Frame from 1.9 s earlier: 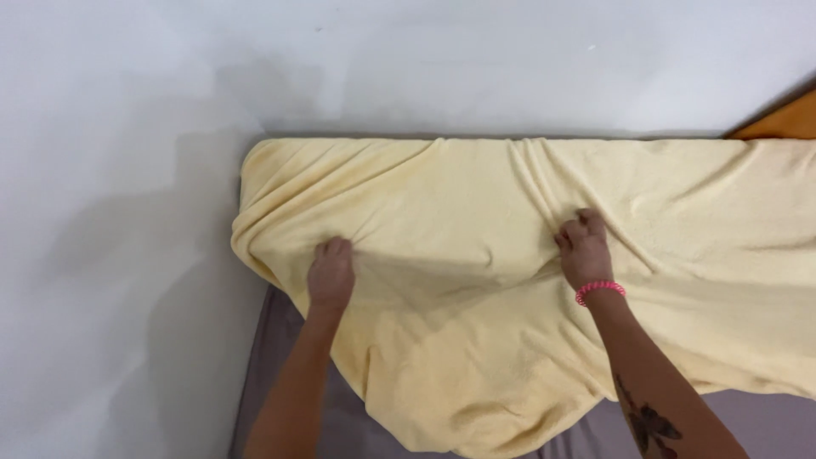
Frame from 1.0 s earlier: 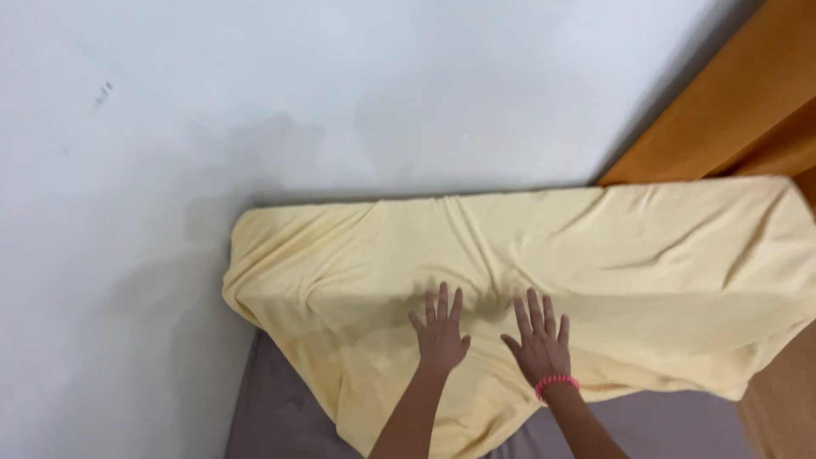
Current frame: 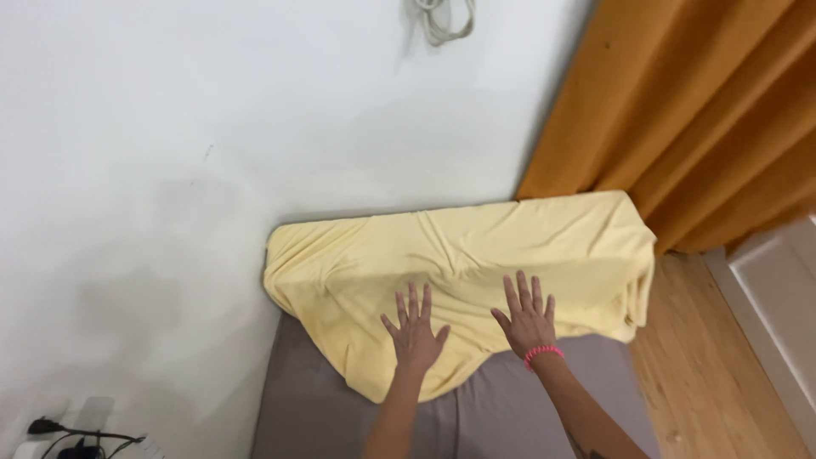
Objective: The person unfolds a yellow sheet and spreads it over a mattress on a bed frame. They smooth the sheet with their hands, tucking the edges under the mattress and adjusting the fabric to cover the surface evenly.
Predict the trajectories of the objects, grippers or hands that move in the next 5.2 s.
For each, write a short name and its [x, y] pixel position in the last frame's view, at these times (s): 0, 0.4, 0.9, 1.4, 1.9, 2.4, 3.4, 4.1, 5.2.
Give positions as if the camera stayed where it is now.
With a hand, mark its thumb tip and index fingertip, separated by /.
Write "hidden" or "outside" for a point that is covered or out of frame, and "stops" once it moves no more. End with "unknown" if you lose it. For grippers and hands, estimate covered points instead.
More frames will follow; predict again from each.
yellow sheet: [453, 283] [453, 283] [453, 283] [453, 283] [453, 283] [453, 283] [453, 283] [453, 283] [522, 283]
left hand: [447, 327]/[425, 284] [519, 348]/[498, 297] [620, 358]/[589, 312] [638, 341]/[606, 296] [640, 317]/[604, 284] [686, 264]/[650, 241] [662, 288]/[631, 266] [583, 354]/[552, 340] [609, 343]/[609, 335]
right hand: [491, 309]/[507, 276] [591, 324]/[608, 288] [741, 323]/[745, 297] [775, 323]/[782, 298] [749, 258]/[747, 245] [695, 244]/[704, 237] [692, 266]/[694, 242] [633, 345]/[626, 337] [644, 334]/[623, 332]

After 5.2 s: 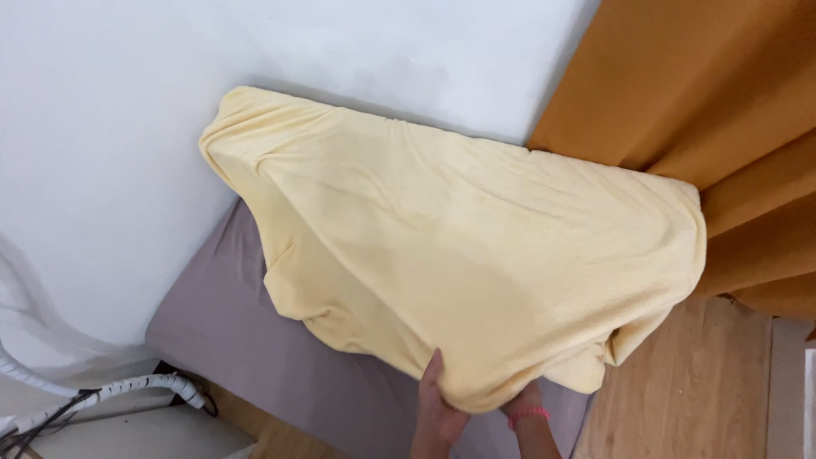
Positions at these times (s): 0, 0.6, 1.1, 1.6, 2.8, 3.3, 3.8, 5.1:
yellow sheet: [453, 249] [449, 249] [440, 248] [452, 258] [428, 240] [442, 232] [454, 238] [455, 262]
left hand: [436, 353]/[458, 343] [462, 373]/[482, 359] [437, 360]/[469, 345] [390, 404]/[418, 369] [430, 364]/[441, 356] [442, 370]/[464, 360] [447, 361]/[461, 365] [422, 434]/[452, 415]
right hand: [530, 357]/[513, 345] [552, 395]/[535, 382] [579, 378]/[556, 354] [552, 395]/[530, 388] [553, 368]/[552, 353] [494, 381]/[498, 365] [482, 405]/[498, 361] [531, 425]/[541, 406]

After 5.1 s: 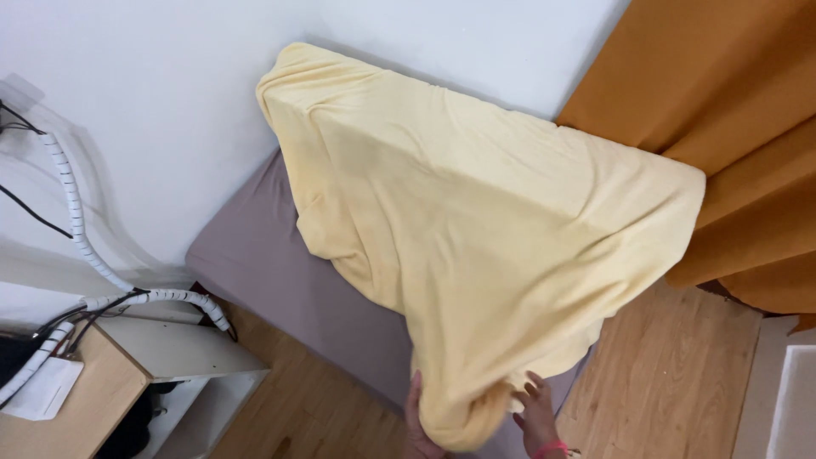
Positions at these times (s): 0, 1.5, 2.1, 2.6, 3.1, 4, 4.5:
yellow sheet: [465, 229] [465, 236] [472, 220] [468, 224] [470, 242] [479, 207] [479, 207]
left hand: [415, 374]/[445, 364] [423, 410]/[439, 401] [473, 417]/[476, 409] [452, 378]/[464, 378] [374, 434]/[376, 433] [353, 405]/[340, 396] [305, 412]/[291, 402]
right hand: [515, 389]/[526, 376] [585, 394]/[621, 409] [476, 414]/[478, 402] [504, 443]/[494, 428] [489, 443]/[494, 410] [472, 383]/[478, 350] [533, 356]/[544, 308]

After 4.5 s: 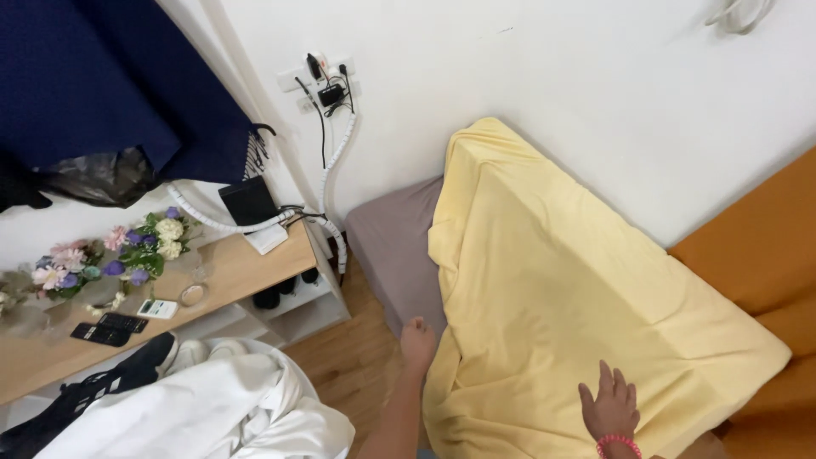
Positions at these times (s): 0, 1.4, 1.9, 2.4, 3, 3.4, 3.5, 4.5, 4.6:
yellow sheet: [567, 312] [567, 312] [567, 312] [567, 312] [567, 312] [533, 197] [531, 198] [521, 215] [521, 218]
left hand: [429, 326]/[420, 319] [444, 209]/[443, 182] [434, 212]/[433, 191] [420, 225]/[421, 211] [449, 181]/[448, 172] [465, 144]/[464, 143] [470, 133]/[470, 130] [449, 201]/[443, 197] [449, 217]/[441, 215]
right hand: [579, 387]/[603, 363] [487, 211]/[508, 198] [479, 216]/[497, 202] [467, 200]/[485, 190] [511, 180]/[525, 165] [519, 182]/[520, 179] [514, 186]/[513, 181] [503, 183]/[507, 177] [502, 185]/[506, 178]

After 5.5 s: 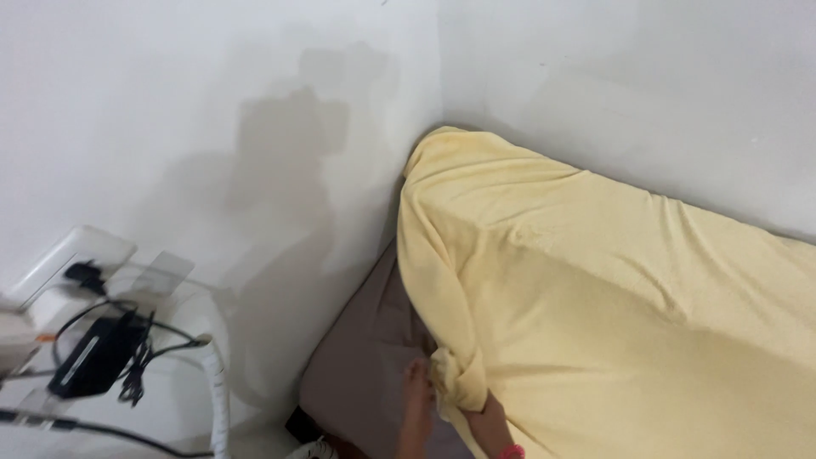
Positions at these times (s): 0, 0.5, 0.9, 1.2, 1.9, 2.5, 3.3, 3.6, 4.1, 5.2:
yellow sheet: [612, 325] [613, 319] [562, 314] [539, 302] [554, 306] [568, 311] [587, 325] [592, 337] stops
left hand: [423, 355]/[434, 361] [414, 331]/[424, 338] [302, 358]/[304, 360] [279, 365]/[282, 371] [342, 370]/[328, 358] [393, 423]/[394, 421] [390, 447]/[389, 443] [447, 453]/[463, 417] [476, 397]/[480, 351] [474, 165]/[464, 139]
right hand: [461, 400]/[468, 377] [469, 403]/[480, 356] [405, 365]/[411, 330] [364, 361]/[370, 331] [408, 400]/[410, 377] [428, 455]/[426, 443] outside outside/[503, 452] [502, 429]/[526, 391] [511, 190]/[534, 141]

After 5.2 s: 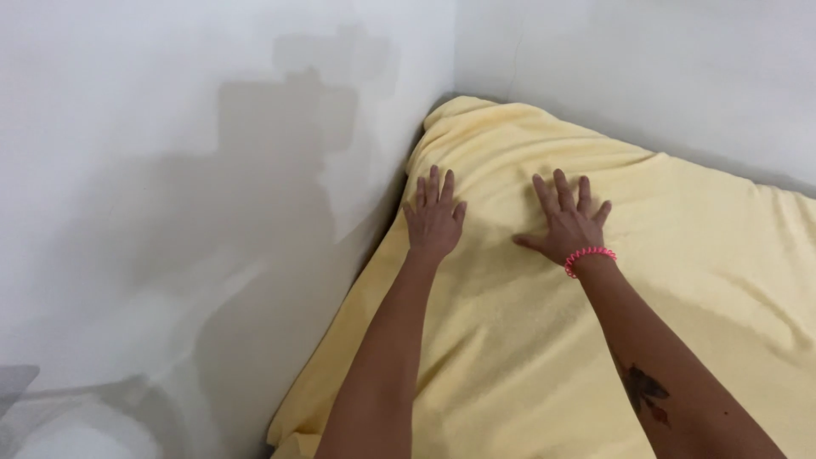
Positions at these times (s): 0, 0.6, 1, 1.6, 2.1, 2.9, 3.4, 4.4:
yellow sheet: [599, 319] [593, 270] [595, 267] [580, 248] [593, 261] [592, 319] [630, 365] [630, 365]
left hand: [464, 204]/[449, 172] [419, 128]/[410, 119] [439, 130]/[430, 128] [453, 123]/[446, 110] [442, 164]/[426, 158] [376, 337]/[371, 332] [443, 416]/[419, 377] outside
right hand: [513, 238]/[540, 174] [512, 251]/[523, 206] [483, 224]/[515, 186] [472, 209]/[495, 147] [473, 212]/[493, 151] [482, 315]/[487, 270] outside/[542, 414] outside

